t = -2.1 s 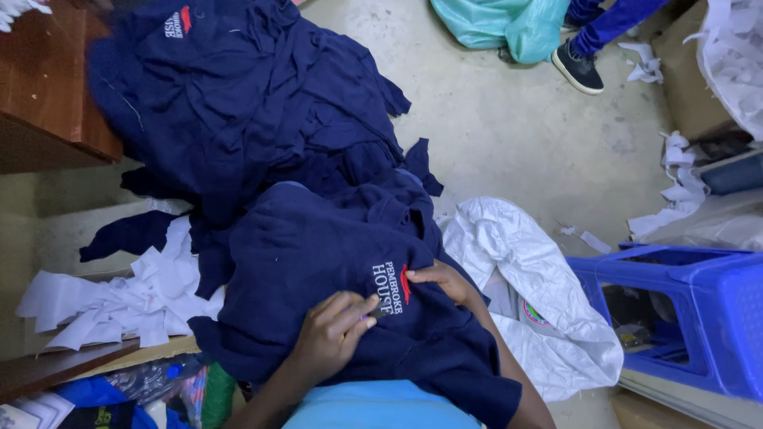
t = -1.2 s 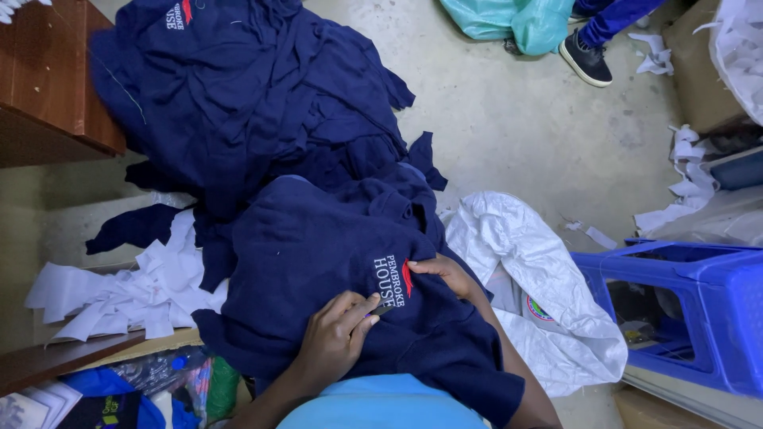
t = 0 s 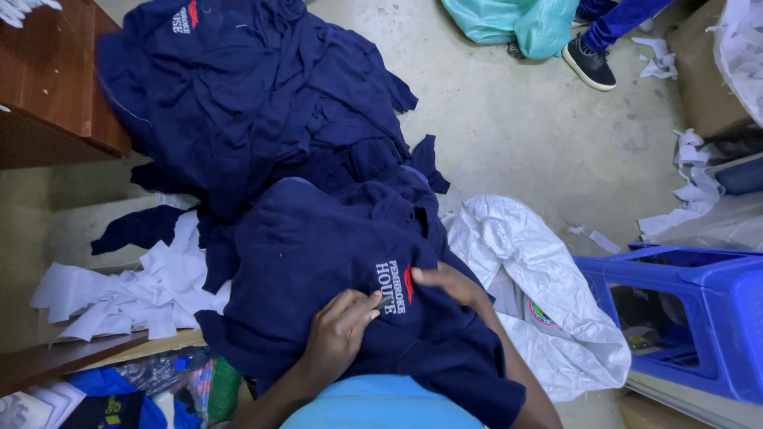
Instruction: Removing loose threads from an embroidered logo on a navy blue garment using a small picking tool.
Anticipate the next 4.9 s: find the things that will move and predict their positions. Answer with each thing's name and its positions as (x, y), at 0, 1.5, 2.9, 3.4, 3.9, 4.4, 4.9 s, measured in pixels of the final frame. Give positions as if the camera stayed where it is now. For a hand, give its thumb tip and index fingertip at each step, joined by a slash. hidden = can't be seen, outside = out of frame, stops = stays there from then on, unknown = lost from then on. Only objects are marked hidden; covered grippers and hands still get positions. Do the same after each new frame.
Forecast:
purple-handled thread snips: (374, 305) (364, 320) (362, 316) (364, 315) stops
navy sweater with embroidered logo: (343, 276) (323, 274) stops
left hand: (373, 312)/(380, 293) (368, 330)/(362, 305) (367, 325)/(363, 301) (366, 322)/(363, 298) stops
right hand: (419, 281)/(402, 269) (402, 274)/(395, 257) (402, 273)/(392, 260) (405, 273)/(393, 260) stops

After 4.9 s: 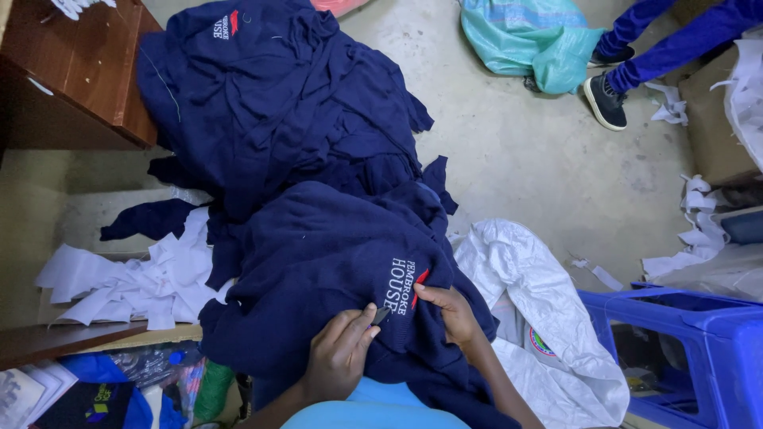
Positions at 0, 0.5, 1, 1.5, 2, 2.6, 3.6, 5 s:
left hand: (376, 328)/(374, 306) (375, 331)/(376, 307) (376, 331)/(375, 310) (376, 330)/(375, 308) (373, 331)/(384, 303) (373, 330)/(387, 305) (381, 321)/(389, 303) (385, 328)/(390, 299)
right hand: (422, 287)/(406, 291) (421, 290)/(406, 284) (420, 291)/(408, 282) (416, 300)/(407, 274) (414, 299)/(408, 282) (414, 302)/(408, 286) (416, 299)/(408, 276) (419, 296)/(408, 291)

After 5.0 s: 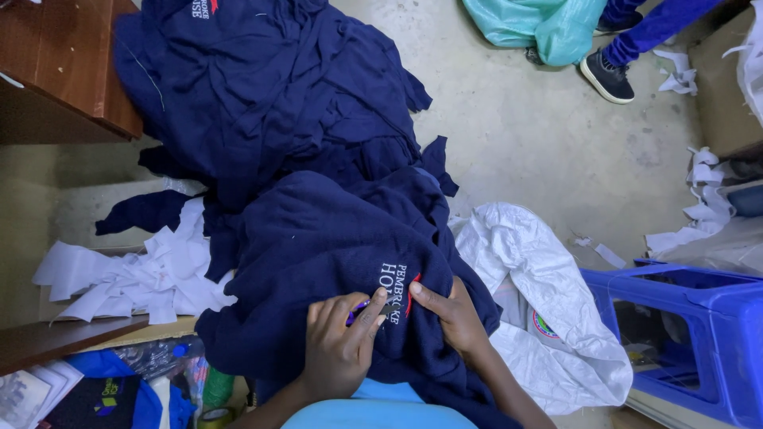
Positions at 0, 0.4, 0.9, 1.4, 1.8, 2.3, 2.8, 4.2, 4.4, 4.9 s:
purple-handled thread snips: (370, 309) (369, 310) (369, 308) (369, 309) (369, 308) (363, 307) (364, 304) (361, 299) stops
left hand: (379, 319)/(383, 290) (378, 319)/(381, 289) (379, 319)/(383, 290) (377, 318)/(383, 289) (380, 319)/(384, 292) (374, 311)/(384, 291) (370, 310)/(382, 287) stops
right hand: (413, 286)/(402, 281) (413, 284)/(403, 283) (411, 283)/(405, 288) (413, 283)/(400, 278) (411, 285)/(402, 283) (409, 287)/(398, 283) (408, 289)/(397, 275) (404, 301)/(395, 281) stops

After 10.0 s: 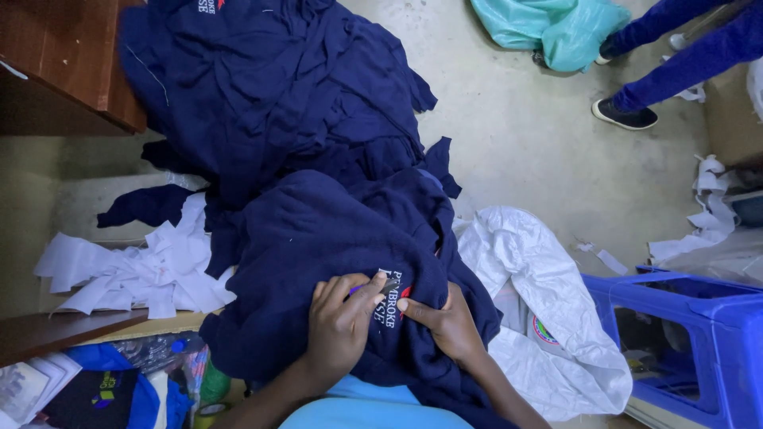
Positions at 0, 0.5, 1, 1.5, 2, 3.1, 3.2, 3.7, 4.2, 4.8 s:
purple-handled thread snips: (365, 290) (364, 290) (363, 292) (365, 290) (373, 287) (357, 264) (364, 283) (258, 109) (286, 176) (344, 319)
navy sweater with embroidered logo: (340, 266) (338, 264) (340, 266) (338, 265) (336, 265) (338, 272) (334, 268) (330, 246) (324, 293) (227, 366)
navy sweater with embroidered logo: (269, 64) (269, 64) (269, 64) (269, 64) (269, 64) (269, 64) (269, 64) (275, 66) (265, 154) (318, 279)
left hand: (377, 296)/(383, 274) (372, 295)/(381, 273) (374, 299)/(381, 276) (372, 299)/(381, 273) (375, 297)/(380, 274) (370, 288)/(368, 257) (368, 296)/(380, 286) (274, 122)/(254, 106) (248, 212)/(259, 210) (363, 328)/(380, 327)
right hand: (401, 307)/(399, 295) (400, 307)/(397, 292) (401, 306)/(398, 292) (400, 305)/(399, 291) (399, 305)/(398, 292) (431, 272)/(431, 259) (441, 265)/(459, 246) (370, 297)/(369, 257) (416, 235)/(384, 241) (429, 308)/(414, 294)

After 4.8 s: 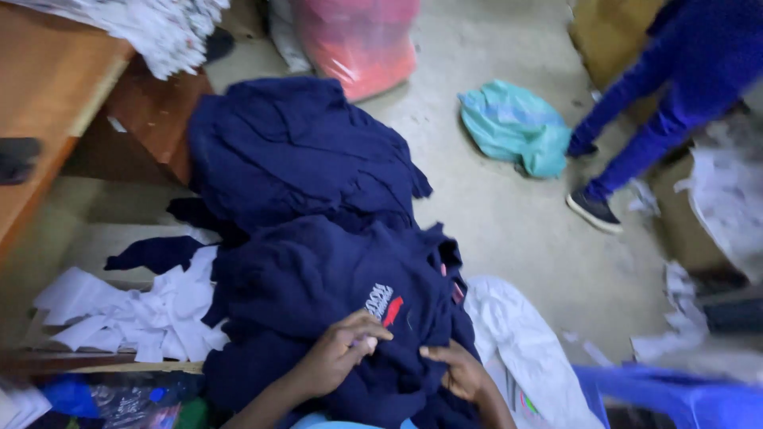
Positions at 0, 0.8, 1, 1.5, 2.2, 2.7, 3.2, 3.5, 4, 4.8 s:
purple-handled thread snips: (358, 342) (378, 378) (380, 378) (365, 329) (392, 370) (364, 309) (361, 309) (361, 307) (364, 308) (360, 319)
navy sweater with embroidered logo: (340, 304) (352, 304) (347, 310) (356, 302) (352, 307) (358, 305) (356, 304) (354, 307) (355, 308) (359, 304)
left hand: (374, 350)/(387, 353) (388, 387)/(406, 384) (394, 391)/(409, 389) (371, 344)/(389, 342) (388, 378)/(406, 347) (365, 321)/(374, 297) (364, 319)/(371, 298) (368, 316)/(375, 297) (369, 315)/(377, 298) (364, 332)/(369, 309)
right hand: (427, 356)/(413, 345) (426, 306)/(413, 273) (385, 331)/(378, 309) (419, 310)/(392, 323) (417, 316)/(399, 314) (413, 330)/(402, 335) (413, 327)/(405, 336) (418, 339)/(413, 319) (417, 338)/(411, 319) (414, 322)/(402, 329)

